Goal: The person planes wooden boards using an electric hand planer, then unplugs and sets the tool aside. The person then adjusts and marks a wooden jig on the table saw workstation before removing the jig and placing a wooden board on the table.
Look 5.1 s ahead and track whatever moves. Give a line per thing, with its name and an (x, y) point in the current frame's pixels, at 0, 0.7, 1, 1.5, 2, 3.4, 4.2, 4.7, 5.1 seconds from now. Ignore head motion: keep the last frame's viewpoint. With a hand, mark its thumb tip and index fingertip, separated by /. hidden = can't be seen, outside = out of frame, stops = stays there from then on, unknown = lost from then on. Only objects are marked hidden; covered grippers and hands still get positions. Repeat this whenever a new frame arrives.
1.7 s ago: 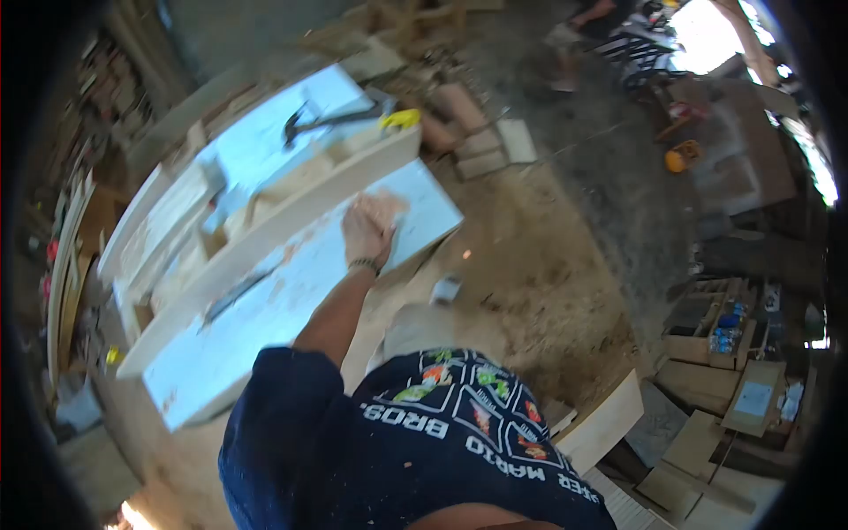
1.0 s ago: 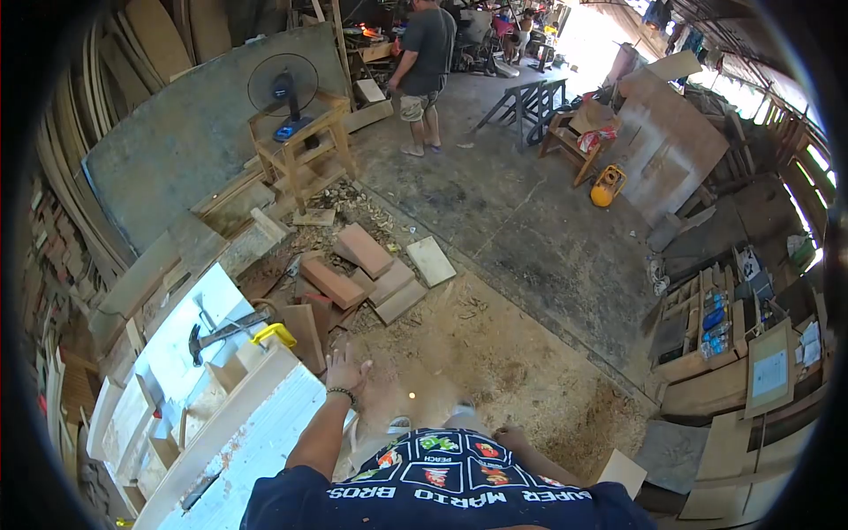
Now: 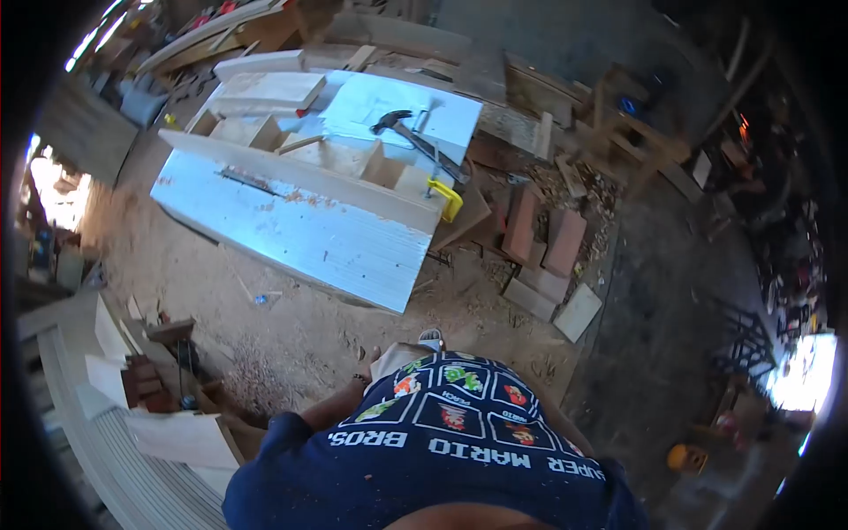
claw hammer: (419, 142) (415, 142) (430, 120) (511, 136) (518, 134) stops
clipboard with papers: (375, 110) (375, 110) (375, 110) (378, 110) (373, 109) (304, 401) outside outside outside
left hand: (372, 340)/(390, 349) (372, 166)/(358, 164) (406, 100)/(396, 106) (423, 131)/(411, 130) (422, 124)/(411, 118) (339, 427)/(331, 420) outside/(399, 527) (411, 452)/(401, 452) (440, 431)/(435, 431)
right hand: (509, 380)/(510, 383) (455, 181)/(462, 175) (468, 146)/(470, 149) (533, 161)/(534, 157) (464, 129)/(465, 130) (341, 374)/(343, 372) (403, 399)/(410, 393) (417, 362)/(418, 353) (403, 277)/(399, 271)

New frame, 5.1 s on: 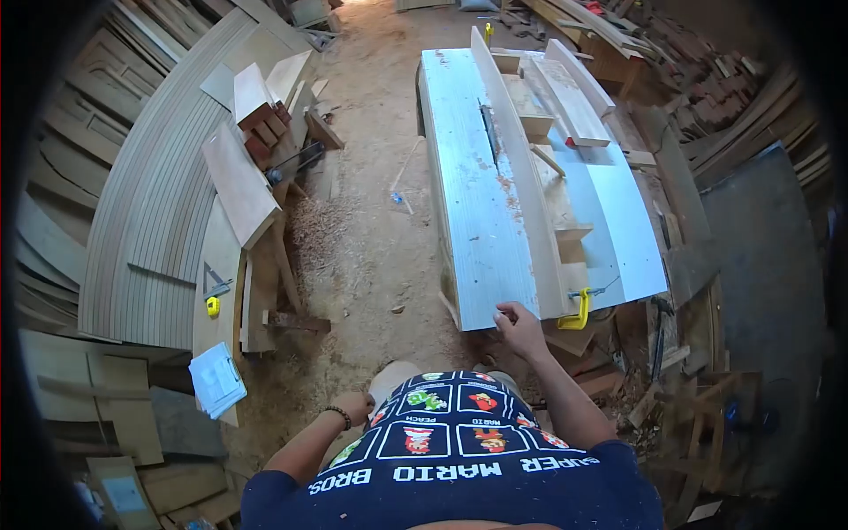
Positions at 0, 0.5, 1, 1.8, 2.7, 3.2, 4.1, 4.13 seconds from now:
smooth pale wooden board: (579, 74) (579, 74) (579, 74) (579, 74) (576, 72) (606, 106) (593, 147) (591, 143)
left hand: (371, 411)/(368, 406) (382, 426)/(376, 422) (368, 414)/(370, 409) (552, 187)/(554, 175) (564, 162)/(561, 155) stops
right hand: (497, 316)/(499, 309) (512, 334)/(515, 330) (547, 387)/(550, 392) (659, 281)/(660, 286) (598, 94)/(608, 89) (629, 118)/(642, 126) (627, 171)/(623, 187) (624, 162)/(620, 177)

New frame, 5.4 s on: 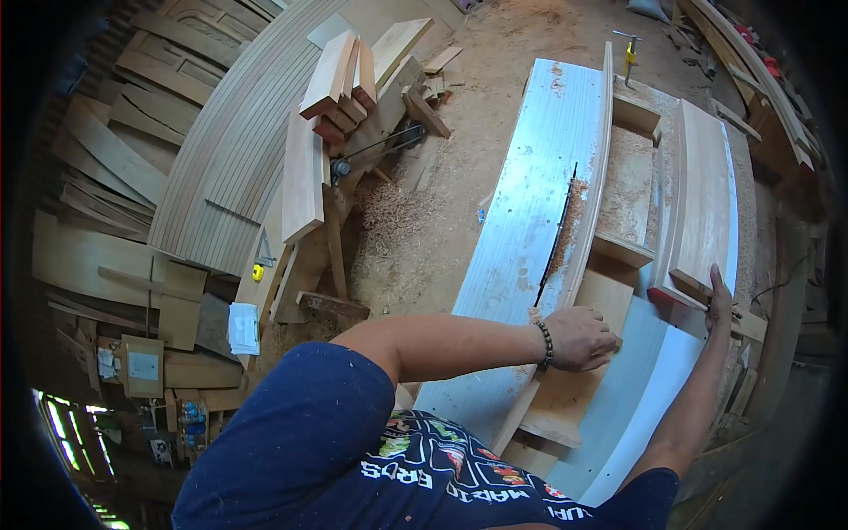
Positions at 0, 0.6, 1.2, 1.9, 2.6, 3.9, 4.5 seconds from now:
smooth pale wooden board: (704, 196) (700, 211) (695, 212) (695, 215) (699, 223) (735, 296) (657, 475)
dusty wooden board with red end: (672, 219) (672, 219) (671, 223) (672, 226) (672, 236) (675, 276) (638, 398)
left hand: (605, 360)/(609, 346) (603, 360)/(610, 345) (602, 360)/(600, 348) (602, 358)/(599, 347) (604, 359)/(599, 347) (685, 355)/(655, 351) (580, 511)/(594, 477)
right hand: (714, 265)/(710, 277) (716, 286)/(703, 288) (718, 291)/(703, 294) (716, 292)/(704, 299) (718, 309)/(707, 306) (708, 366)/(700, 355) (626, 512)/(630, 497)

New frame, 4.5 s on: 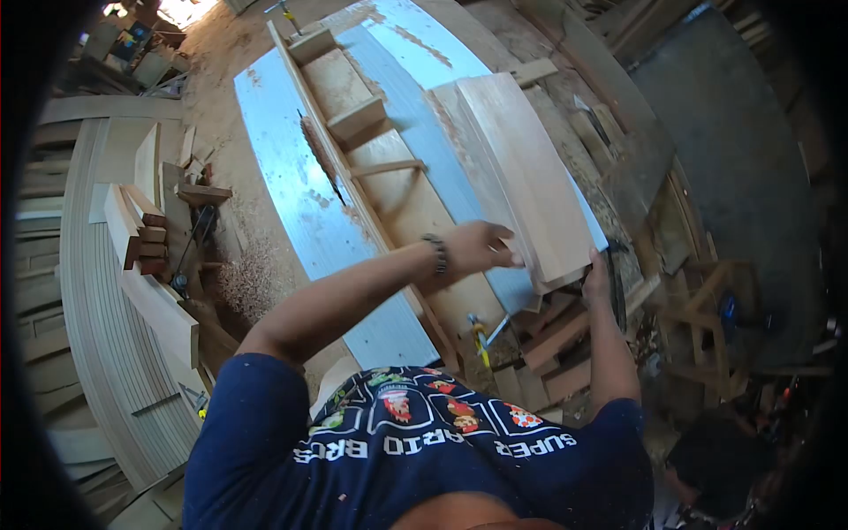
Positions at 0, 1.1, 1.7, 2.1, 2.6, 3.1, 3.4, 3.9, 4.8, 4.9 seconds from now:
smooth pale wooden board: (527, 172) (515, 160) (543, 210) (556, 246) (557, 348) (551, 382) (520, 425) (448, 512) (250, 443) (245, 442)
dusty wooden board with red end: (484, 179) (473, 165) (500, 216) (511, 256) (521, 341) (525, 365) (496, 393) (430, 474) (267, 439) (262, 438)
left hand: (516, 259)/(502, 237) (537, 230)/(518, 248) (469, 313)/(466, 281) (422, 411)/(426, 393) (488, 412)/(477, 384) (510, 425)/(507, 402) (485, 465)/(456, 425) (425, 523)/(409, 473) (272, 470)/(261, 457) (261, 466)/(255, 453)
right hand: (594, 246)/(584, 239) (563, 228)/(561, 235) (583, 271)/(569, 271) (592, 309)/(575, 301) (569, 391)/(555, 372) (592, 357)/(562, 345) (568, 361)/(543, 349) (504, 460)/(481, 436) (253, 443)/(258, 443) (244, 440)/(251, 442)

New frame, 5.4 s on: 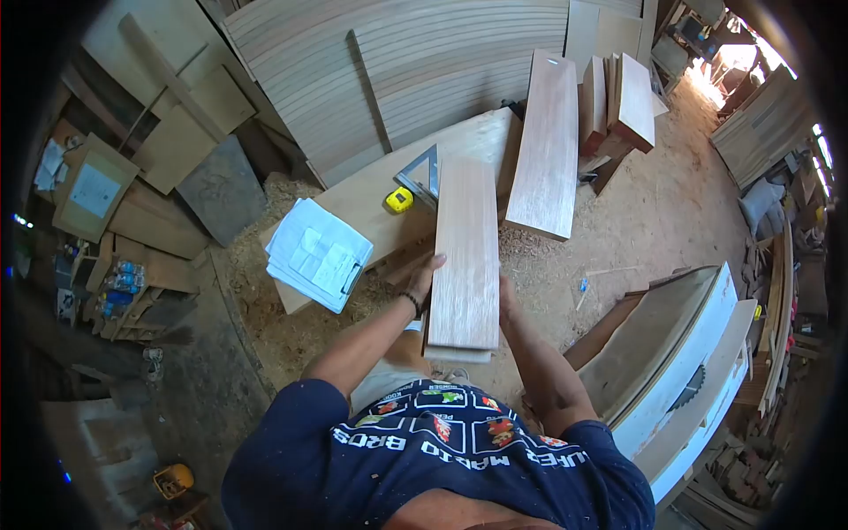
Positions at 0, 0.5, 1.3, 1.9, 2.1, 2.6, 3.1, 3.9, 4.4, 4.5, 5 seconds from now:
smooth pale wooden board: (466, 252) (482, 190) (477, 169) stops
dusty wooden board with red end: (461, 272) (476, 210) (468, 182) stops
yellow C-clamp: outside outside outside outside outside (586, 529) (603, 523) (596, 519) stops
left hand: (442, 257)/(454, 261) (462, 193)/(459, 201) (391, 245)/(407, 215) outside unknown
right hand: (494, 263)/(473, 263) (517, 268)/(493, 263) (494, 276)/(480, 281) (475, 446)/(478, 443) (496, 485)/(487, 485) outside outside/(610, 529) (590, 521)/(598, 514) (594, 521)/(597, 516) (592, 522)/(596, 518) outside/(608, 529)

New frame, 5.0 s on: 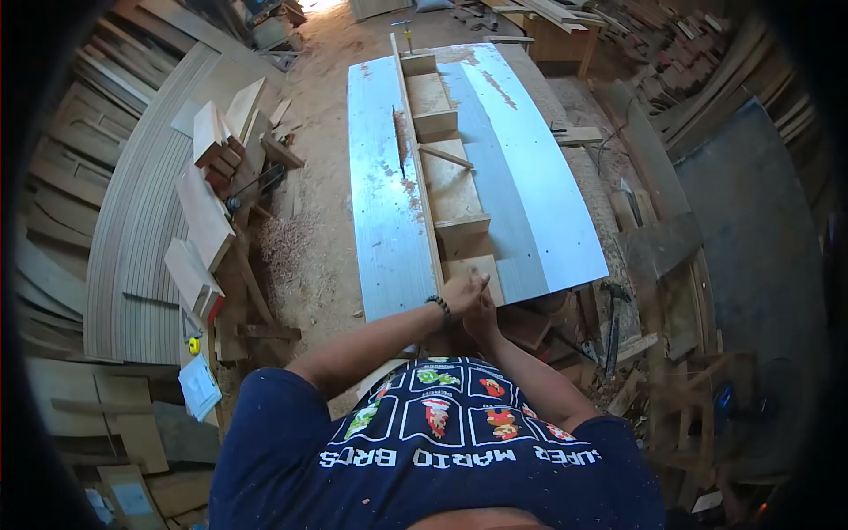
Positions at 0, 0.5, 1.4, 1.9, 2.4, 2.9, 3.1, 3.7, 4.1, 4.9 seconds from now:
yellow C-clamp: (477, 294) (473, 294) (470, 288) (474, 298) (481, 285) (479, 288) (478, 289) (475, 295) (472, 293) (556, 236)
left hand: (482, 273)/(484, 274) (491, 274)/(491, 264) (483, 270)/(472, 268) (489, 304)/(469, 303) (514, 287)/(517, 295) (484, 252)/(479, 251) (473, 275)/(454, 280) (462, 295)/(483, 276) (482, 263)/(476, 261) (275, 442)/(547, 426)
right hand: (491, 287)/(482, 278) (469, 297)/(476, 283) (468, 298)/(473, 285) (468, 304)/(475, 287) (470, 303)/(471, 298) (473, 293)/(476, 287) (471, 295)/(475, 288) (466, 300)/(470, 290) (466, 300)/(471, 297) (582, 239)/(573, 238)

